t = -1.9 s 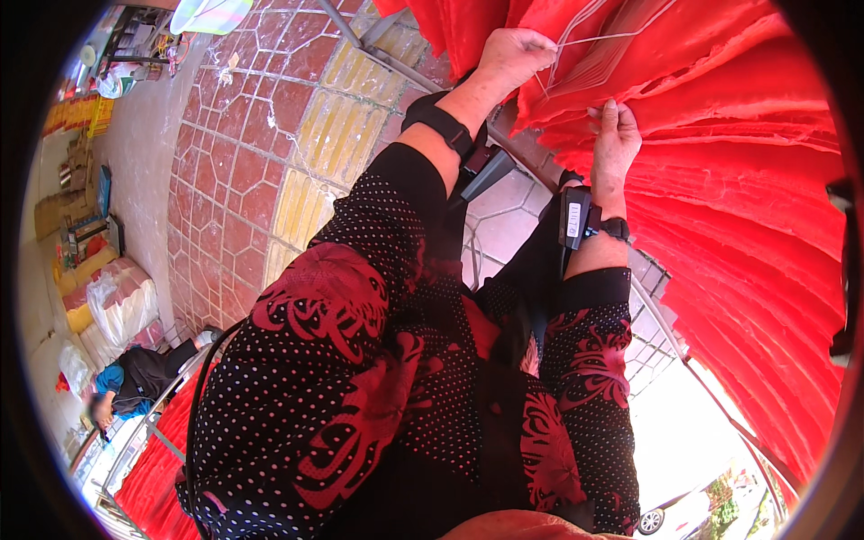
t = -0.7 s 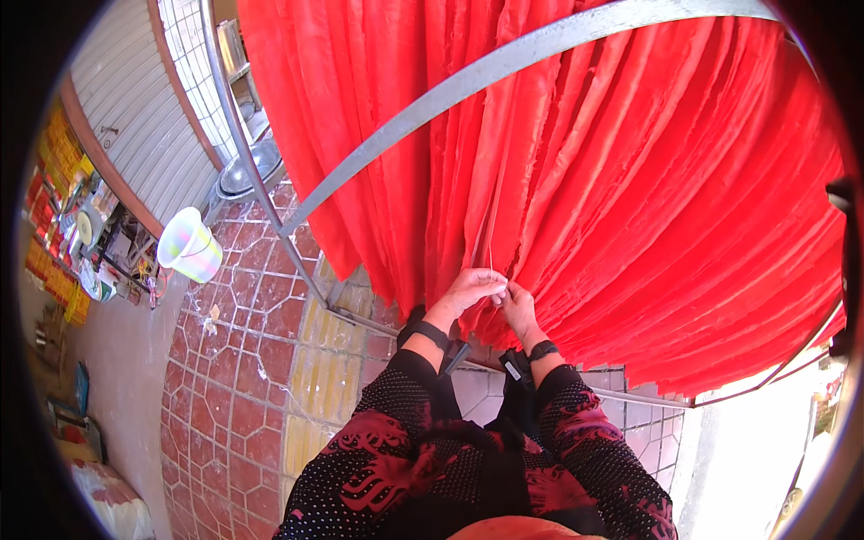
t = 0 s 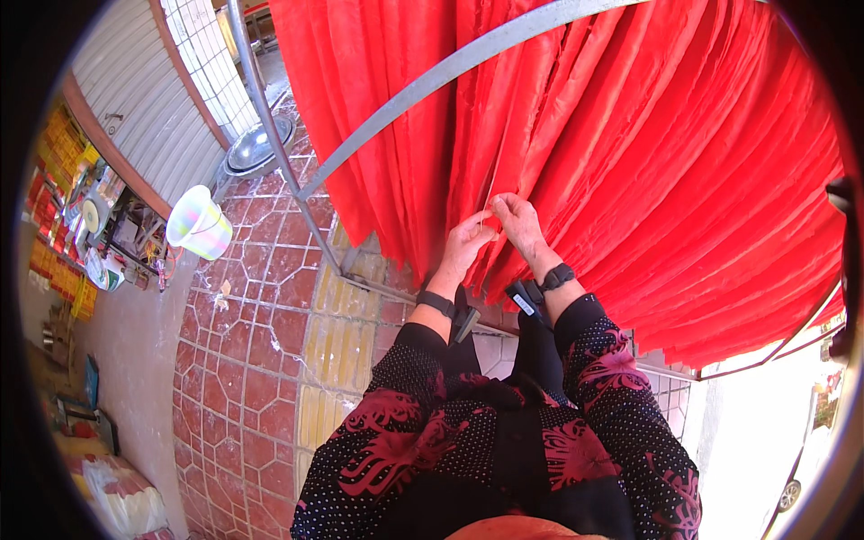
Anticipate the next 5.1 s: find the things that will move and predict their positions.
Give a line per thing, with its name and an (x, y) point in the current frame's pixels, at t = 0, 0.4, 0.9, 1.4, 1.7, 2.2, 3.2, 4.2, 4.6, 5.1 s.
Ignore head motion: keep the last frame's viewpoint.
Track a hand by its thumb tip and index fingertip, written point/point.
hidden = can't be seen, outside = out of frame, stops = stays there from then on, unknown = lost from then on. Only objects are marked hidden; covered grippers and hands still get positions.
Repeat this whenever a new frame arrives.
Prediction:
thin white string: (491, 193) (497, 185) (505, 161) (503, 150) (504, 141) (501, 125) (514, 115) (534, 79) (542, 75) (544, 76)
left hand: (491, 229)/(492, 214) (495, 239)/(497, 225) (496, 245)/(497, 229) (476, 273)/(478, 251) (472, 287)/(475, 276) (469, 287)/(470, 280) (493, 192)/(487, 172) (541, 101)/(545, 96) (552, 109)/(559, 96) (551, 121)/(558, 107)
right hand: (494, 198)/(491, 200) (489, 197)/(485, 200) (490, 167)/(495, 154) (499, 156)/(495, 146) (503, 144)/(496, 138) (512, 119)/(500, 115) (525, 91)/(511, 81) (549, 52)/(535, 42) (546, 61)/(531, 49) (553, 54)/(562, 19)

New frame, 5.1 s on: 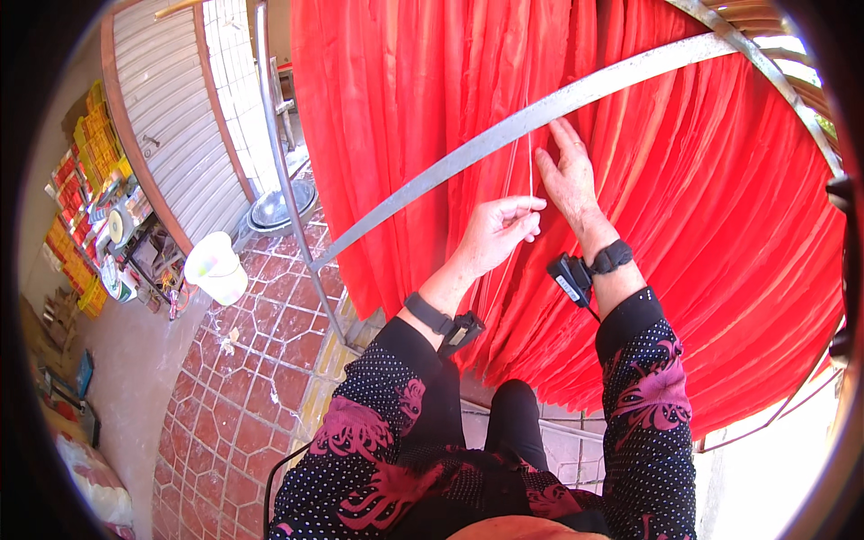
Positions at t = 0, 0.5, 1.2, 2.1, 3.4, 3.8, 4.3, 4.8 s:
thin white string: (531, 175) (524, 181) (504, 216) (531, 283) (525, 289) (496, 256) stops
red fabric panel: hidden hidden hidden (465, 301) (465, 272) (480, 257) stops
left hand: (535, 218)/(543, 205) (523, 238)/(531, 223) (495, 288)/(498, 278) (496, 355)/(497, 344) (452, 307)/(454, 313) (465, 319)/(465, 325) (469, 323)/(471, 327) (468, 335)/(469, 341)
right hand: (542, 152)/(551, 115) (538, 192)/(534, 164) (525, 257)/(522, 227) (496, 328)/(497, 311) (496, 339)/(503, 313) (477, 298)/(484, 292) (480, 278)/(502, 262) (490, 267)/(497, 260)

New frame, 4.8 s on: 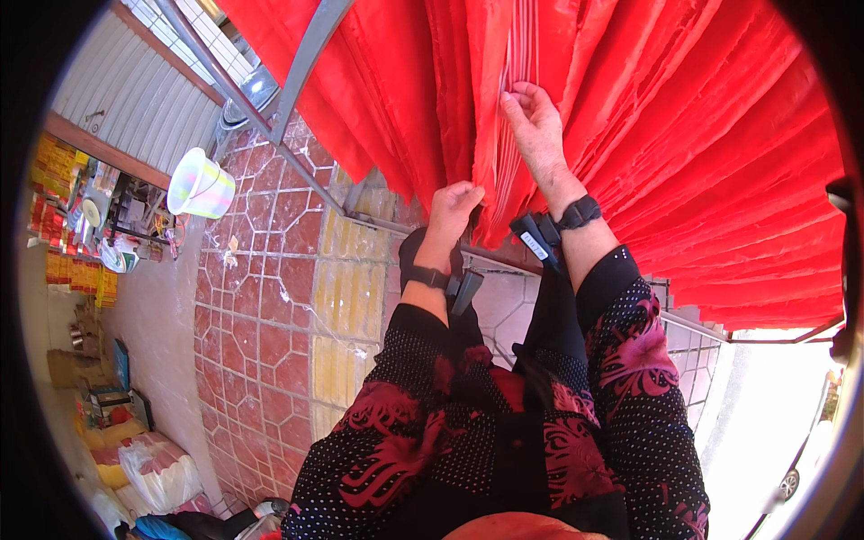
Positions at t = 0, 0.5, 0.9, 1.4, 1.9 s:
thin white string: (517, 84) (513, 71) (499, 76) (480, 57) outside
red fabric panel: (489, 88) (484, 67) (477, 48) outside outside
left hand: (480, 189)/(483, 197) (482, 192)/(485, 199) (463, 175)/(468, 177) outside unknown
right hand: (502, 96)/(510, 87) (486, 89)/(500, 86) (477, 99)/(494, 109) (472, 88)/(482, 89) (480, 11)/outside

